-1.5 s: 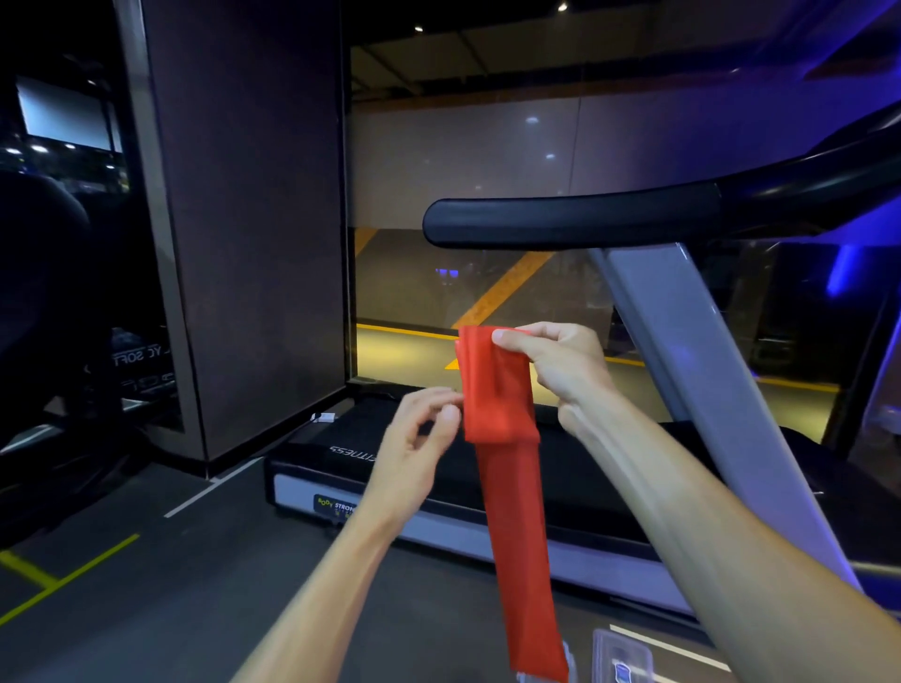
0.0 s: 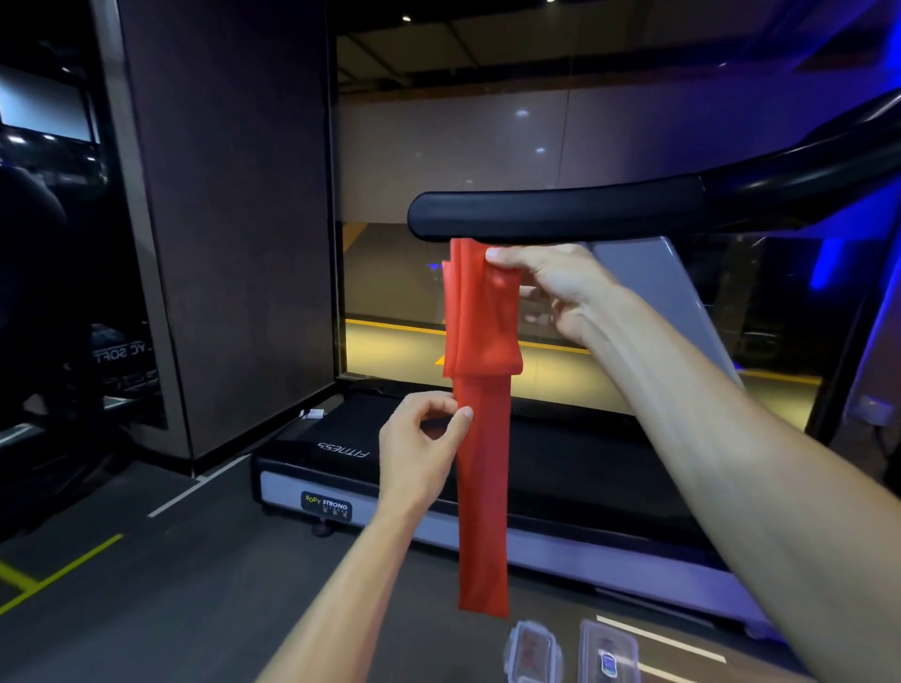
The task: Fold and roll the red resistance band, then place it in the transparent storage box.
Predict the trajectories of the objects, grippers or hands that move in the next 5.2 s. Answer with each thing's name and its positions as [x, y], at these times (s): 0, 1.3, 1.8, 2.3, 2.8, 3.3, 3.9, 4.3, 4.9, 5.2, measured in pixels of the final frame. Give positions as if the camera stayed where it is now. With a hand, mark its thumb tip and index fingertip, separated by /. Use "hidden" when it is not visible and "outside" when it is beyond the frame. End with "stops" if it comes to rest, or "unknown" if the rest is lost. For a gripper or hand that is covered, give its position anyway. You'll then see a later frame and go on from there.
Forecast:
long red resistance band: [483, 401] [484, 402] [488, 397] [481, 401] [479, 419] [454, 554] [466, 494] [470, 499] [482, 529] [468, 530]
left hand: [466, 411]/[462, 417] [466, 414]/[467, 423] [473, 448]/[462, 458] [462, 446]/[450, 462] [456, 480]/[458, 474] [422, 448]/[426, 433] [436, 424]/[450, 413] [470, 438]/[465, 417] [465, 469]/[457, 440] [410, 460]/[413, 432]
right hand: [475, 256]/[487, 260] [474, 245]/[487, 252] [485, 233]/[495, 240] [485, 237]/[493, 243] [495, 272]/[496, 273] [458, 542]/[467, 537] [475, 444]/[482, 446] [488, 442]/[495, 443] [487, 463]/[506, 465] [478, 450]/[499, 448]

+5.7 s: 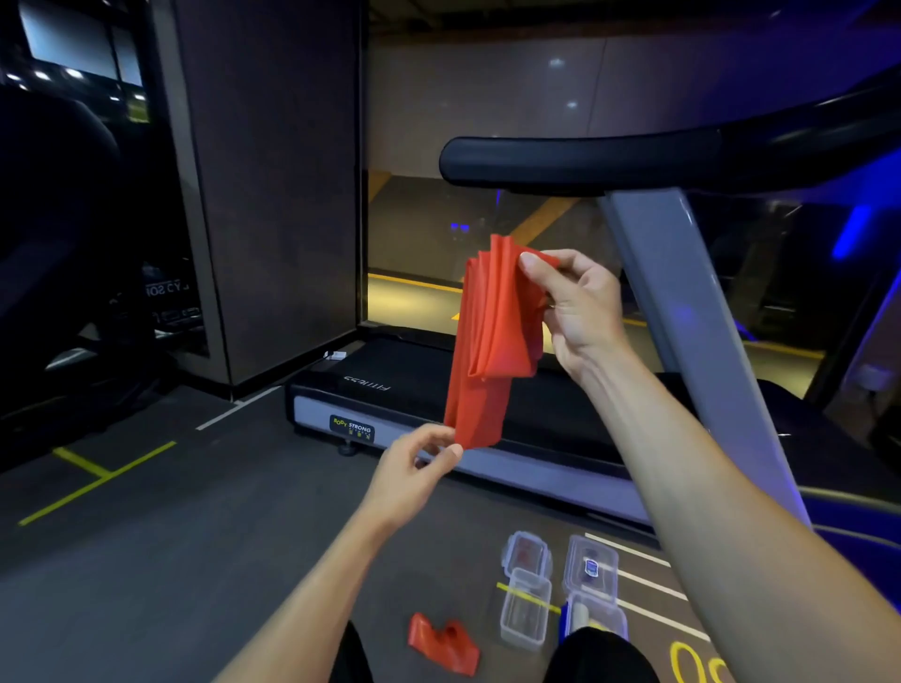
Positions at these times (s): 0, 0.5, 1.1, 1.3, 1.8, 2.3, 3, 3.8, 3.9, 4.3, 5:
long red resistance band: [496, 334] [503, 343] [465, 405] [454, 432] [425, 499] [437, 540] [445, 546] [445, 545] [445, 545] [442, 538] [444, 530]
left hand: [460, 449]/[462, 444] [462, 449]/[460, 438] [448, 437]/[449, 439] [440, 465]/[442, 464] [398, 524]/[401, 507] [414, 577]/[417, 548] [436, 558]/[430, 562] [438, 557]/[428, 560] [438, 558]/[428, 560] [436, 553]/[423, 541] [436, 539]/[436, 534]
right hand: [522, 264]/[535, 264] [527, 270]/[535, 270] [473, 365]/[480, 366] [458, 403]/[463, 404] [430, 501]/[434, 496] [435, 534]/[438, 539] [446, 534]/[451, 535] [437, 537]/[443, 538] [441, 530]/[449, 533] [439, 535]/[442, 535] [450, 536]/[452, 535]

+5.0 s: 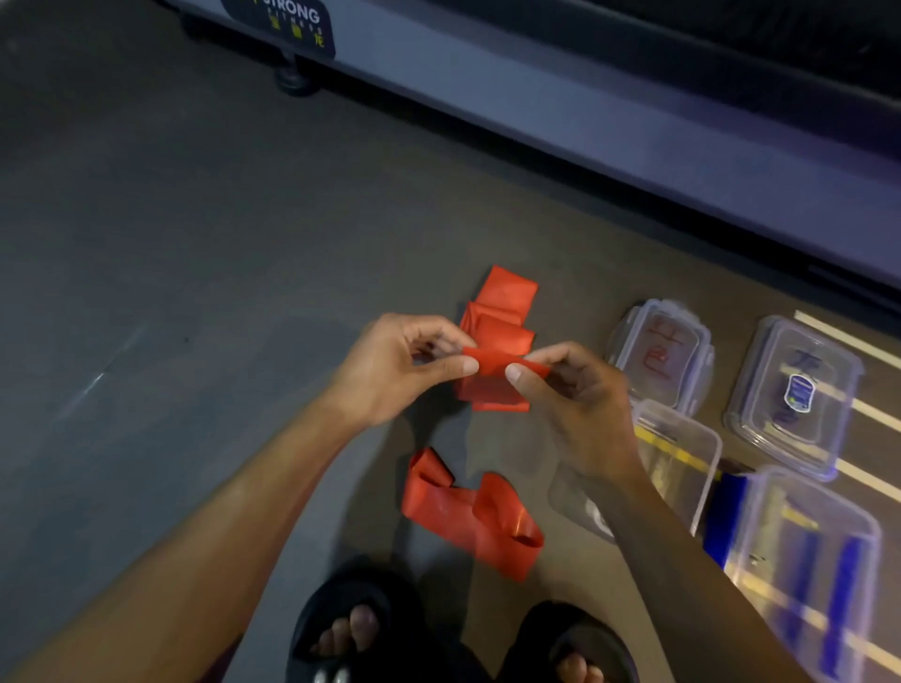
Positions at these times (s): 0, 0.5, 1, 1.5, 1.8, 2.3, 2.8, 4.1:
long red resistance band: [497, 349] [506, 374] [511, 399] [513, 398] [514, 400] [516, 398] [603, 563] hidden
left hand: [472, 367]/[472, 357] [480, 385]/[479, 387] [484, 396]/[491, 386] [493, 409]/[499, 385] [505, 399]/[502, 394] [506, 401]/[506, 393] [600, 461]/[648, 464] unknown
right hand: [512, 372]/[520, 371] [543, 400]/[544, 395] [558, 409]/[561, 378] [551, 418]/[554, 401] [546, 419]/[546, 402] [553, 414]/[559, 403] [683, 491]/[705, 505] unknown

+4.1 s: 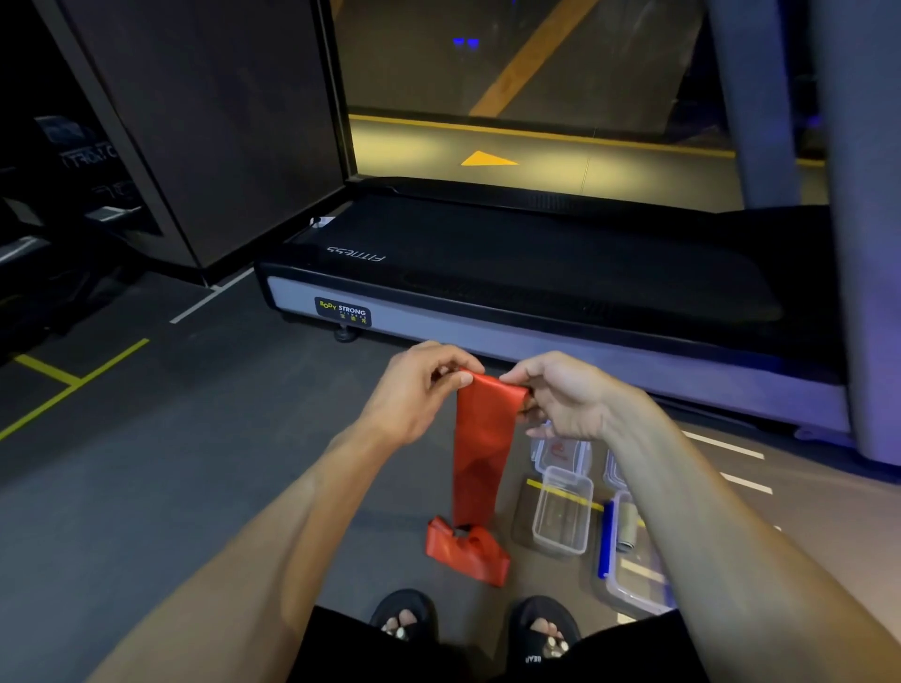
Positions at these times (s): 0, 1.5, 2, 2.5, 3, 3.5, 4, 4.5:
long red resistance band: [483, 444] [475, 438] [475, 425] [479, 409] [479, 410] [496, 434] [506, 446] [509, 444]
left hand: [469, 377]/[481, 370] [469, 375]/[478, 365] [461, 355]/[479, 354] [475, 355]/[492, 335] [473, 348]/[491, 338] [490, 374]/[502, 359] [494, 373]/[502, 357] [494, 379]/[505, 348]
right hand: [502, 383]/[509, 393] [495, 374]/[500, 381] [490, 356]/[486, 367] [497, 338]/[505, 360] [499, 346]/[502, 363] [506, 369]/[519, 375] [513, 370]/[513, 377] [524, 363]/[520, 375]

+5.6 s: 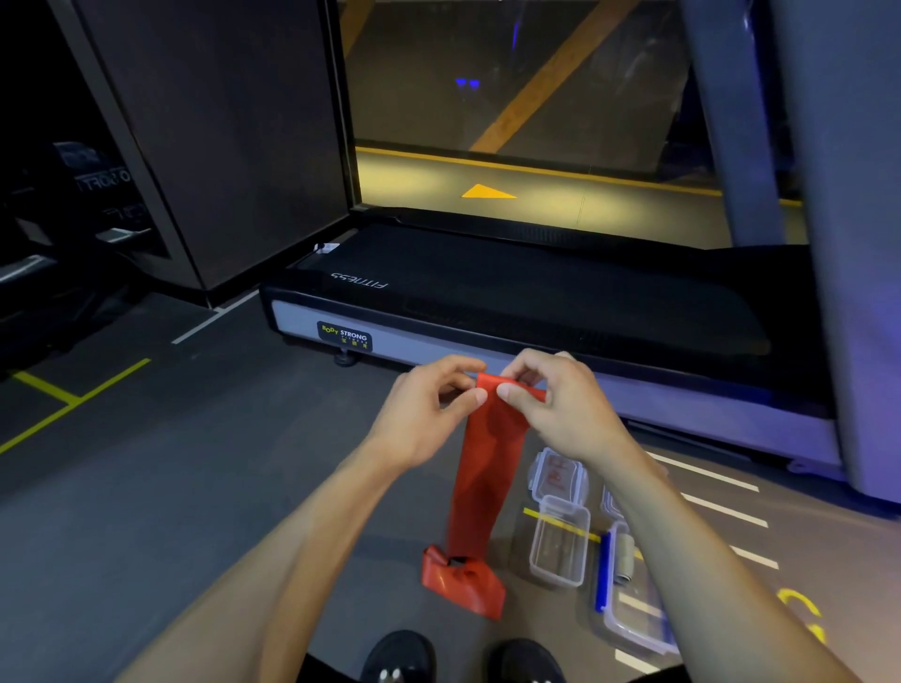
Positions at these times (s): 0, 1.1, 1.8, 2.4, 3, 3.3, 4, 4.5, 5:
left hand: [481, 392]/[485, 369] [486, 411]/[494, 394] [479, 405]/[485, 386] [492, 398]/[502, 381] [493, 402]/[497, 388] [488, 410]/[502, 388] [489, 396]/[495, 390] [481, 405]/[494, 384] [490, 397]/[494, 386]
right hand: [498, 388]/[503, 389] [505, 398]/[497, 411] [493, 392]/[504, 389] [507, 391]/[503, 407] [495, 414]/[508, 400] [502, 403]/[514, 394] [504, 388]/[501, 407] [504, 390]/[507, 393] [495, 394]/[500, 395]

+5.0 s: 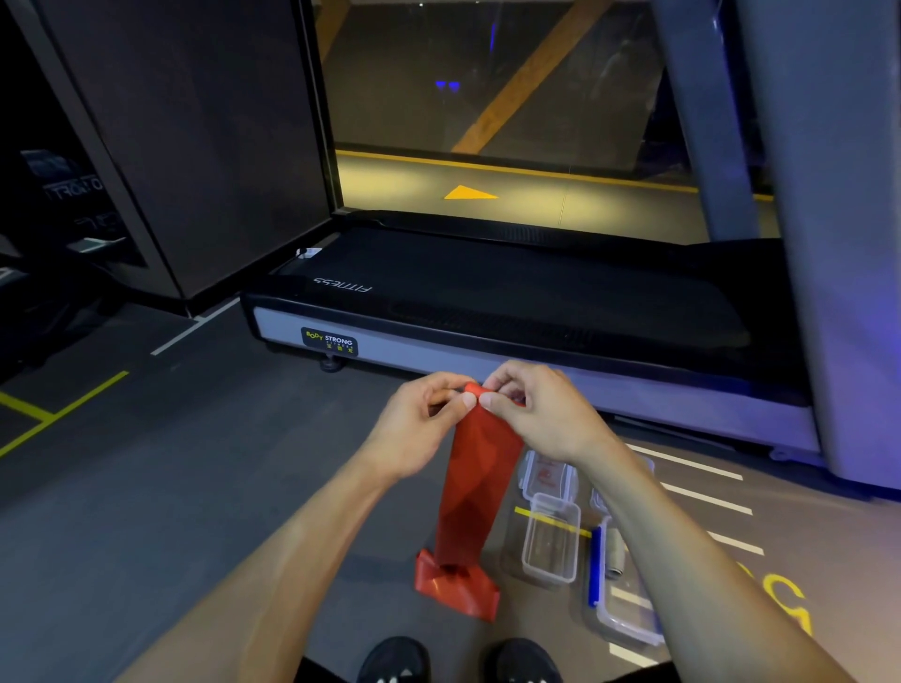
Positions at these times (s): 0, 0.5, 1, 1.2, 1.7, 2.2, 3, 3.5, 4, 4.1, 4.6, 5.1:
long red resistance band: [474, 472] [476, 469] [478, 473] [481, 472] [482, 474] [493, 474] [493, 484] [496, 478] [487, 479] [487, 481] [493, 467] [492, 473]
left hand: [475, 398]/[479, 388] [465, 400]/[473, 366] [467, 407]/[476, 395] [469, 417]/[479, 386] [467, 412]/[482, 392] [477, 410]/[488, 390] [481, 420]/[496, 412] [475, 420]/[494, 392] [476, 418]/[484, 420] [477, 419]/[482, 423] [481, 411]/[496, 419] [478, 402]/[494, 396]
right hand: [480, 395]/[486, 396] [489, 389]/[489, 400] [479, 405]/[483, 408] [482, 402]/[485, 409] [482, 394]/[486, 411] [489, 399]/[493, 405] [494, 411]/[495, 424] [495, 395]/[500, 420] [498, 395]/[496, 406] [489, 406]/[492, 413] [492, 395]/[505, 390] [493, 384]/[504, 405]

